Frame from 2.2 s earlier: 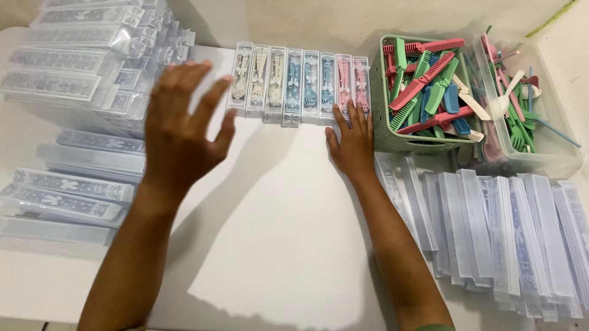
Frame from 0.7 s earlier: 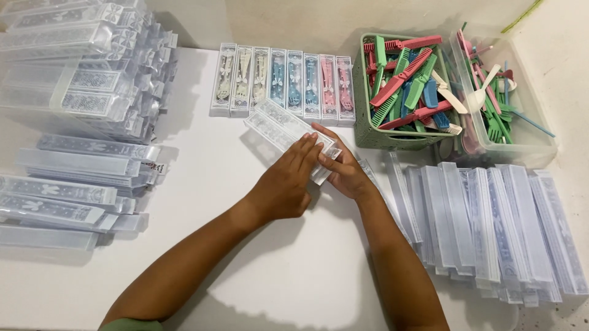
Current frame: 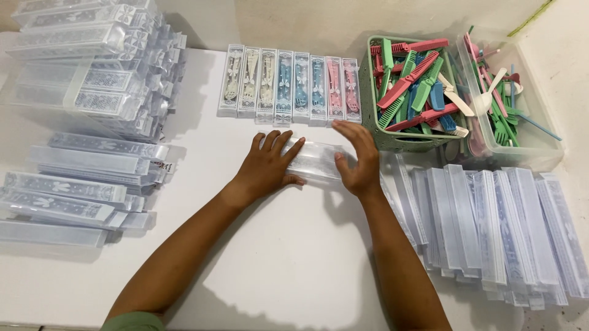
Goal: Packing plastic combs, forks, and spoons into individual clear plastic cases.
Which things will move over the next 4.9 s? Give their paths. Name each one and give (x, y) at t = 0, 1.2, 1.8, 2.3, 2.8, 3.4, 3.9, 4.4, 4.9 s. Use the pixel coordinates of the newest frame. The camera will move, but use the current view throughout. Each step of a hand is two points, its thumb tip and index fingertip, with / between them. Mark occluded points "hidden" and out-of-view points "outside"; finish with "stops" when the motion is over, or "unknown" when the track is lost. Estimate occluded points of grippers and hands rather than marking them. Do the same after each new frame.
pair of clear plastic cases: (72, 37) (67, 36) (285, 131) (289, 136) (301, 145) (324, 153) stops
clear patterned plastic case: hidden hidden hidden hidden hidden hidden (69, 15) (77, 21) (273, 110)
left hand: (303, 185)/(303, 139) (126, 44)/(103, 16) (311, 162)/(316, 141) (310, 184)/(313, 142) (291, 172)/(294, 132) (173, 45)/(163, 2) (131, 16)/outside (118, 37)/(121, 13) (296, 126)/(303, 104)
right hand: (338, 153)/(334, 124) (304, 179)/(305, 146) (312, 175)/(334, 119) (308, 190)/(315, 139) (322, 172)/(318, 141) (313, 172)/(320, 138) (314, 173)/(320, 138) (314, 172)/(320, 138) (313, 177)/(340, 122)

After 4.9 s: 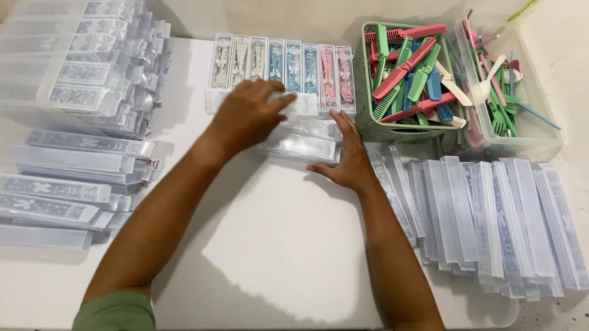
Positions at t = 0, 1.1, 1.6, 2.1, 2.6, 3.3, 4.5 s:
clear patterned plastic case: (263, 103) (294, 137) (290, 130) (298, 126) stops
white plastic spoon: (487, 81) (487, 81) (487, 81) (487, 81) (487, 81) (487, 86) (500, 69)
left hand: (288, 119)/(294, 96) (308, 157)/(310, 125) (299, 138)/(292, 114) (284, 130)/(285, 125) (286, 133)/(278, 132) (290, 139)/(283, 132) (286, 138)/(299, 117)
right hand: (307, 171)/(333, 114) (328, 148)/(326, 129) (330, 132)/(346, 115) (343, 135)/(353, 133) (376, 129)/(363, 119) (487, 98)/(483, 76) (497, 91)/(498, 86)

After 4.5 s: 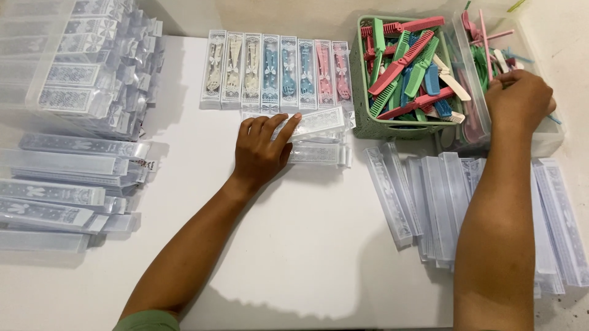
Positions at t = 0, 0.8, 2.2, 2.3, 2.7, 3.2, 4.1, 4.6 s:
clear patterned plastic case: (299, 126) (298, 128) (296, 117) (295, 118) (299, 122) (290, 134) stops
pink plastic spoon: hidden hidden (528, 12) (536, 16) (417, 111) (396, 136) (325, 139) (303, 142)
white plastic spoon: (502, 64) hidden (488, 90) stops
left hand: (284, 137)/(297, 115) (284, 138)/(297, 116) (277, 124)/(291, 106) (277, 124)/(292, 107) (283, 127)/(287, 116) (279, 128)/(279, 108) (293, 145)/(288, 113) (293, 143)/(287, 119)
right hand: (499, 87)/(500, 82) (474, 47)/(475, 19) (541, 9)/(545, 5) (564, 12)/(561, 8) (443, 114)/(463, 111) (415, 134)/(428, 132) (358, 136)/(365, 129) (350, 148)/(349, 143)

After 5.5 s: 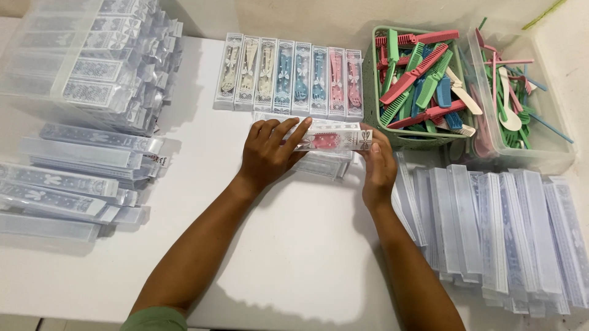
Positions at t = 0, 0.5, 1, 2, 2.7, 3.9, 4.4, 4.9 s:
pink plastic fork: hidden hidden hidden (434, 116) (350, 142) (315, 144) (308, 140) (308, 139)
pink plastic chopstick: (510, 62) (510, 62) (510, 62) (510, 62) (510, 62) (510, 62) (505, 71) (502, 76)
right hand: (378, 147)/(362, 134) (519, 55)/(511, 47) (512, 56)/(509, 37) (474, 117)/(481, 109) (393, 142)/(383, 133) (407, 138)/(371, 142) (504, 66)/(507, 40) (506, 84)/(500, 72)

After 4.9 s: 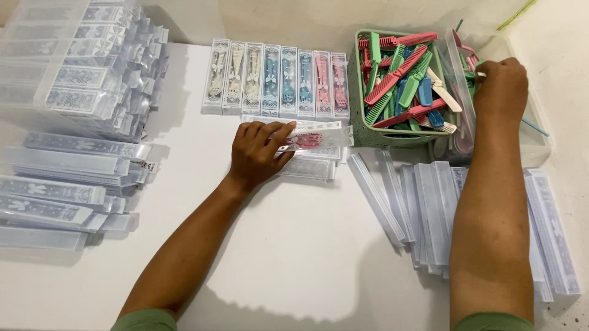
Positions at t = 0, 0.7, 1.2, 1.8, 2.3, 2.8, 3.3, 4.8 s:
pink plastic chopstick: (480, 74) (460, 87) (402, 133) (351, 142) (330, 139) (306, 141) stops
pink plastic chopstick: hidden hidden (483, 88) (483, 88) (483, 88) (483, 88) hidden (393, 82)
right hand: (484, 82)/(479, 71) (465, 91)/(484, 78) (427, 137)/(442, 130) (386, 143)/(379, 138) (362, 144)/(377, 138) (368, 145)/(347, 140) (476, 74)/(466, 76) (406, 113)/(400, 85)

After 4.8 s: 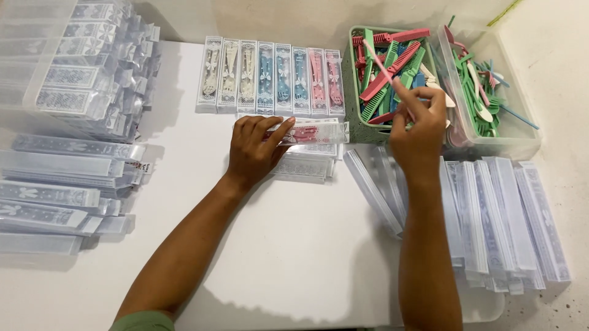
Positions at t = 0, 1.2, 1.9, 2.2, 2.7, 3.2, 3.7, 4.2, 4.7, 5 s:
clear patterned plastic case: (294, 134) (294, 132) (294, 132) (294, 134) (296, 139) (299, 141) (301, 144) (304, 148) stops
pink plastic spoon: (290, 135) (289, 133) (290, 134) (292, 135) (293, 139) (297, 142) (298, 144) (300, 147) (302, 151) (302, 151)
pink plastic fork: (294, 134) (293, 132) (294, 133) (295, 134) (297, 139) (300, 142) (302, 144) (304, 148) (306, 152) (306, 152)
pink plastic chopstick: (298, 138) (298, 136) (299, 136) (299, 137) (301, 141) (303, 144) (305, 147) (307, 151) stops
pink plastic chopstick: (388, 78) (382, 146) (350, 139) (334, 140) (306, 141) (306, 142) (308, 145) (309, 149) stops
left hand: (292, 142)/(292, 119) (292, 142)/(290, 118) (293, 140)/(292, 118) (293, 142)/(293, 119) (294, 142)/(295, 123) (297, 146)/(298, 124) (300, 150)/(300, 128) (298, 151)/(301, 130) (297, 152)/(305, 134) (295, 153)/(305, 133)
right hand: (402, 109)/(396, 81) (406, 138)/(406, 144) (372, 141)/(390, 131) (364, 145)/(385, 135) (359, 149)/(366, 127) (348, 152)/(352, 138) (350, 154)/(353, 141) (344, 164)/(356, 145) (350, 177)/(351, 162) (346, 174)/(354, 162)

